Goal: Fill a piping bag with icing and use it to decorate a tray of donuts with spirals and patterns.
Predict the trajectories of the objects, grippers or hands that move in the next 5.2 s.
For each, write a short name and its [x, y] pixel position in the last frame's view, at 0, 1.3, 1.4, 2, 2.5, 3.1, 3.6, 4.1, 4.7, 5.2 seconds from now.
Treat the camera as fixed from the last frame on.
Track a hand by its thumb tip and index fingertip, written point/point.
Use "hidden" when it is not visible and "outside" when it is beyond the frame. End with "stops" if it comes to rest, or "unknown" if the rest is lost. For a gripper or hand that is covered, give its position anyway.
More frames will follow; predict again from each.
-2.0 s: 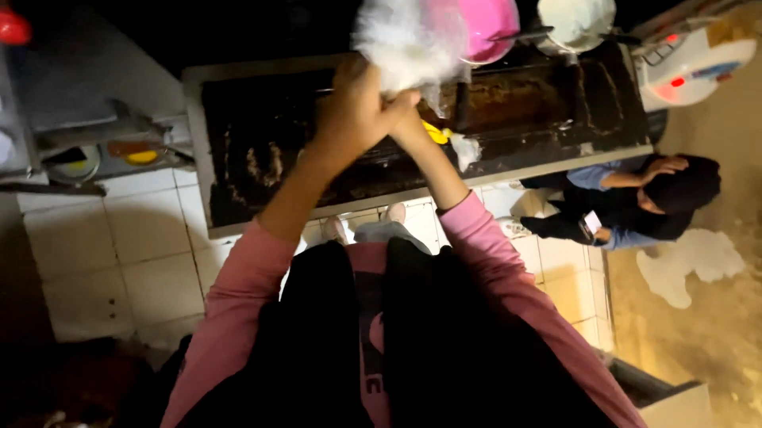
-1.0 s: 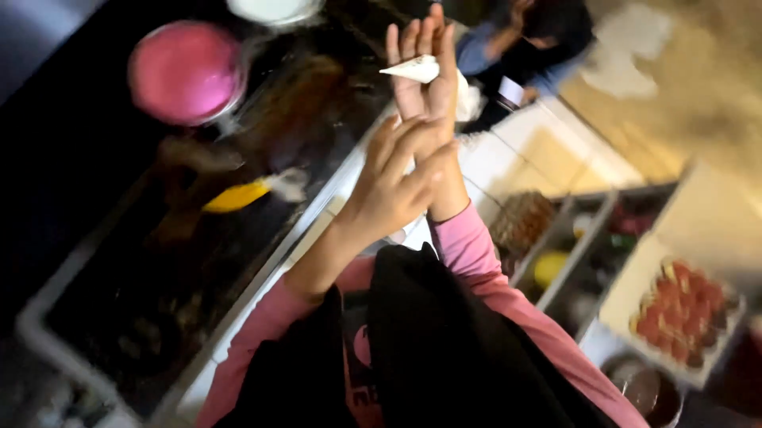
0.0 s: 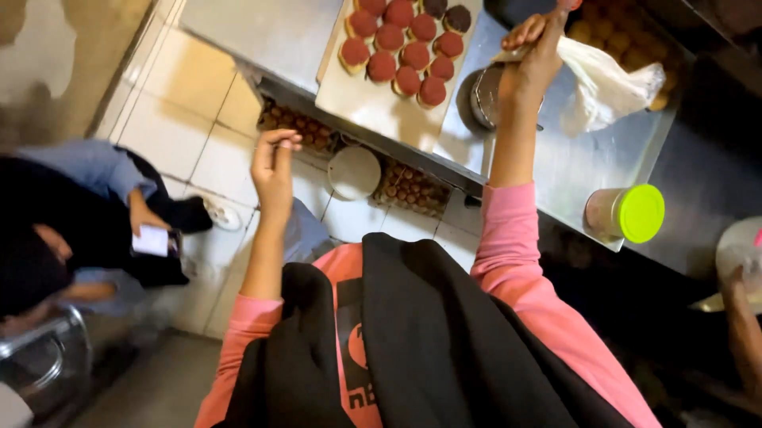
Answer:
white plastic piping bag: [592, 74] outside outside outside outside outside outside outside outside outside
left hand: [287, 141]/[293, 136] outside stops
right hand: [567, 12]/[536, 38] outside outside outside outside outside outside outside outside outside

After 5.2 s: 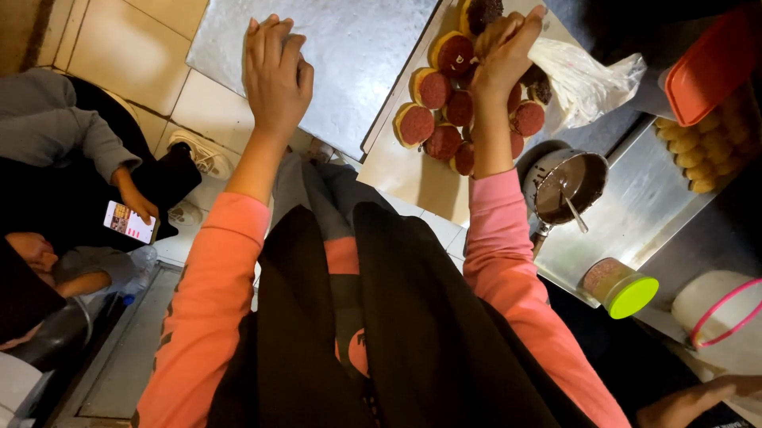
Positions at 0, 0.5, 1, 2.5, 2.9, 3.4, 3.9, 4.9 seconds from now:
white plastic piping bag: [574, 75] [586, 88] [745, 284] outside outside outside outside outside
left hand: [293, 59]/[300, 40] [312, 56]/[317, 36] [609, 203]/[621, 197] outside outside outside outside outside
right hand: [542, 10]/[509, 43] [599, 15]/[549, 51] outside/[702, 247] outside outside outside outside outside

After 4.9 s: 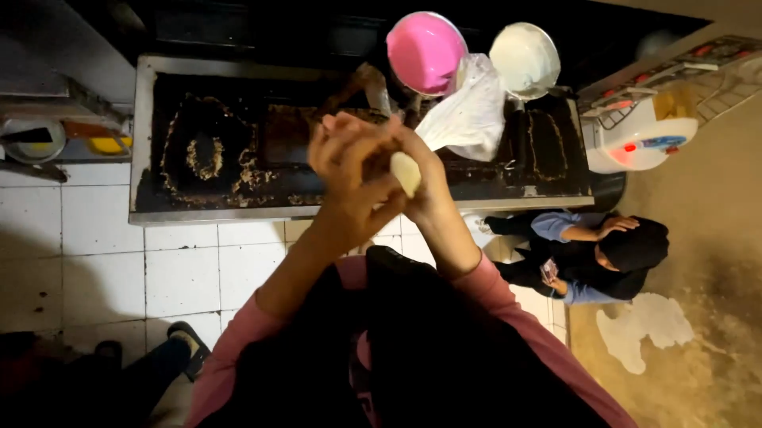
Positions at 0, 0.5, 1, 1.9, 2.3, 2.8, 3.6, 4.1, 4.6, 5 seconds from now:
white plastic piping bag: [446, 128] [474, 139] [506, 123] [623, 209] [621, 176] [658, 116] [570, 110] [526, 128] [504, 91] [452, 81]
left hand: [406, 191]/[401, 179] [392, 167]/[387, 161] [419, 160]/[415, 153] [530, 181]/[533, 173] [537, 152]/[539, 145] [553, 119]/[549, 107] [525, 105]/[519, 101] [477, 113]/[482, 120] [454, 108]/[467, 82] [458, 98]/[452, 77]
right hand: [406, 113]/[349, 112] [467, 88]/[442, 119] [521, 86]/[495, 137] [631, 167]/[594, 193] [630, 128]/[603, 149] [608, 97]/[611, 94] [605, 115]/[577, 106] [574, 110]/[560, 105] [550, 71]/[527, 70] [545, 95]/[552, 101]

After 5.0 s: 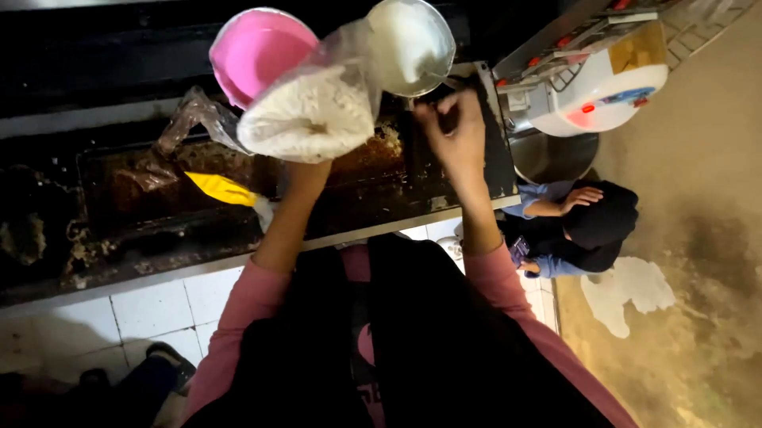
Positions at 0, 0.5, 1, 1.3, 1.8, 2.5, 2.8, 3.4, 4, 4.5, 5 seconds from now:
white plastic piping bag: [312, 107] [309, 110] [302, 115] [314, 118] [317, 109] [351, 123] [354, 126] [373, 102] [396, 98] [391, 99] [354, 98]
saucepan of white icing: [408, 48] [422, 86] [421, 151] stops
metal spoon: [438, 77] [438, 77] [438, 77] [439, 118] [443, 113] [434, 136] [464, 106] [482, 145] [511, 142] [506, 117] [480, 83]
left hand: [321, 128]/[314, 99] [336, 129]/[324, 114] [331, 133]/[319, 119] [325, 128]/[313, 110] [344, 123]/[331, 102] [376, 146]/[356, 106] [380, 152]/[363, 114] [404, 123]/[381, 80] [389, 120]/[367, 80] [401, 114]/[378, 76] [378, 113]/[354, 81]
right hand: [422, 112]/[439, 113] [420, 180]/[440, 182] [441, 167]/[460, 149] [461, 95]/[467, 98] [467, 105]/[456, 103] [479, 110]/[462, 115] [522, 70]/[501, 78] [510, 135]/[504, 128] [540, 136]/[549, 128] [562, 109]/[545, 95] [535, 74]/[519, 69]

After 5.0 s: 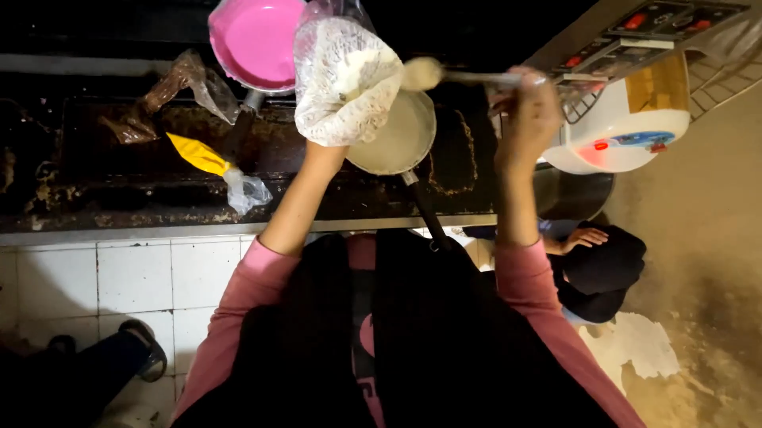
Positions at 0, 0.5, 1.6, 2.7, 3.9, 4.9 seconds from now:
white plastic piping bag: [345, 81] [337, 76] [362, 76] [364, 55] [371, 54] [371, 59]
metal spoon: [470, 77] [419, 119] [472, 24] outside [509, 16] [434, 131]
left hand: [368, 100]/[349, 64] [355, 101]/[331, 67] [383, 99]/[370, 53] [391, 81]/[377, 31] [387, 80]/[367, 34] [382, 81]/[379, 44]
right hand: [530, 78]/[515, 74] [456, 116]/[442, 109] outside [630, 34]/[633, 23] [606, 44]/[593, 26] [444, 45]/[414, 43]

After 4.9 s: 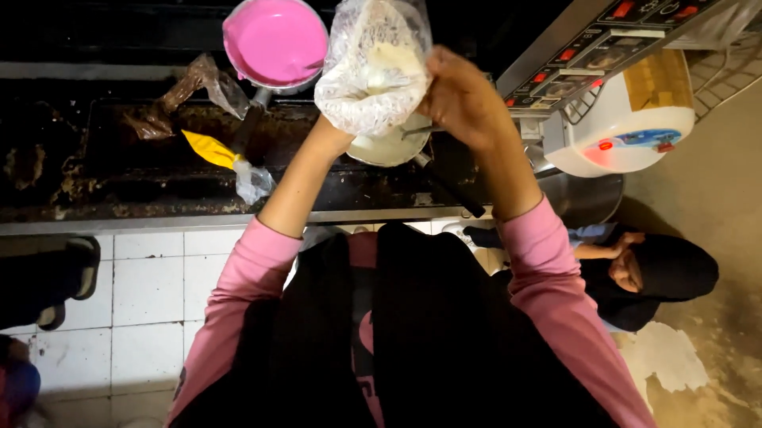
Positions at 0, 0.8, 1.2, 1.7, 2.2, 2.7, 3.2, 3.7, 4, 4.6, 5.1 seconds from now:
white plastic piping bag: [374, 71] [389, 33] [373, 41] [400, 41] [374, 38] [381, 53] [369, 63] [361, 61] [382, 35] [411, 27] [420, 39]
left hand: [384, 93]/[382, 60] [400, 51]/[397, 17] [404, 41]/[405, 34] [423, 51]/[434, 50] [404, 65]/[396, 28] [393, 70]/[394, 33] [388, 97]/[390, 54] [374, 33]/[389, 45] [406, 41]/[402, 42] [425, 38]/[416, 7] [446, 52]/[446, 25]
right hand: [438, 54]/[411, 54] [409, 38]/[417, 8] [400, 19]/[400, 29] [433, 0]/[428, 17] [380, 24]/[384, 29] [387, 22]/[383, 36] [380, 21]/[366, 34] [392, 87]/[396, 33] [377, 80]/[374, 44] [386, 51]/[385, 16] [384, 25]/[362, 33]

